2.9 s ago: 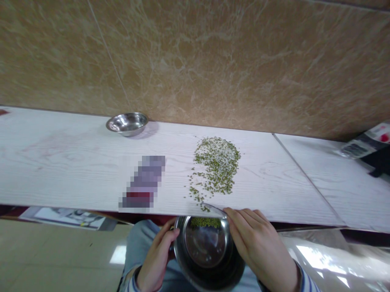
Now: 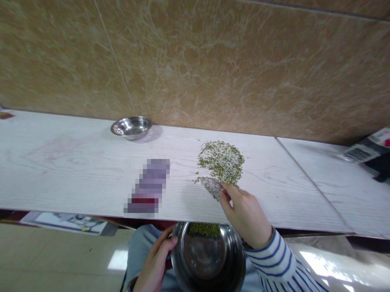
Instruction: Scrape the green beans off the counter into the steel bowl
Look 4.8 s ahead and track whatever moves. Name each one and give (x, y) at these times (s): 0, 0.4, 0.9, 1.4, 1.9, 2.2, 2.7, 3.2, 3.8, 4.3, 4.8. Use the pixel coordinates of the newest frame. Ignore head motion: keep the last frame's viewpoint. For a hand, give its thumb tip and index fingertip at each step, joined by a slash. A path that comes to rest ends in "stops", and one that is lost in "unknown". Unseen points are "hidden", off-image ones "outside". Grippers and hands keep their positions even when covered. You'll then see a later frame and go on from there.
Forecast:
large steel bowl: (208, 258) (208, 257) (209, 257) (200, 257) (202, 258) (205, 256) (210, 258) (211, 258) (212, 258) (210, 256) (208, 256)
small flat scraper: (211, 187) (207, 179) (206, 175) (201, 173) (219, 177) (218, 184) (217, 185) (220, 190) (216, 199) (224, 185) (209, 179)
left hand: (174, 234)/(178, 227) (173, 234)/(179, 227) (175, 235)/(180, 226) (165, 237)/(170, 229) (167, 237)/(172, 227) (170, 235)/(174, 227) (175, 235)/(177, 227) (177, 234)/(180, 226) (177, 233)/(179, 225) (176, 232)/(179, 225) (172, 233)/(177, 225)
right hand: (224, 191)/(218, 187) (216, 181)/(209, 180) (219, 178)/(212, 178) (214, 173)/(208, 174) (230, 180)/(222, 181) (228, 185)/(222, 186) (231, 190)/(224, 187) (234, 197)/(226, 192) (228, 209)/(220, 203) (238, 192)/(232, 188) (221, 183)/(215, 179)

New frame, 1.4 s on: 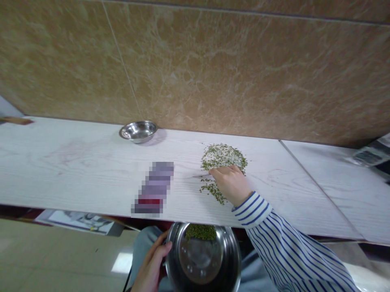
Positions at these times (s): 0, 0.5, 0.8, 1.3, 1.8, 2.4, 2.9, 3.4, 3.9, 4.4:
large steel bowl: (203, 259) (205, 259) (208, 259) (213, 261) (214, 261) (215, 260) (213, 258) stops
small flat scraper: (204, 175) (222, 179) (220, 186) (220, 188) (222, 192) (218, 201) (227, 188) (212, 181) (213, 203) (220, 203)
left hand: (169, 238)/(174, 230) (171, 238)/(176, 228) (174, 236)/(178, 229) (179, 236)/(181, 228) (180, 235)/(183, 228) (180, 234)/(183, 226) (180, 233)/(182, 226) (176, 234)/(180, 226) stops
right hand: (217, 176)/(211, 177) (233, 183)/(225, 183) (230, 188)/(224, 188) (233, 193)/(227, 189) (236, 200)/(229, 195) (230, 211)/(222, 205) (240, 195)/(234, 190) (224, 185)/(218, 182) (228, 211)/(220, 205) (234, 210)/(225, 204)

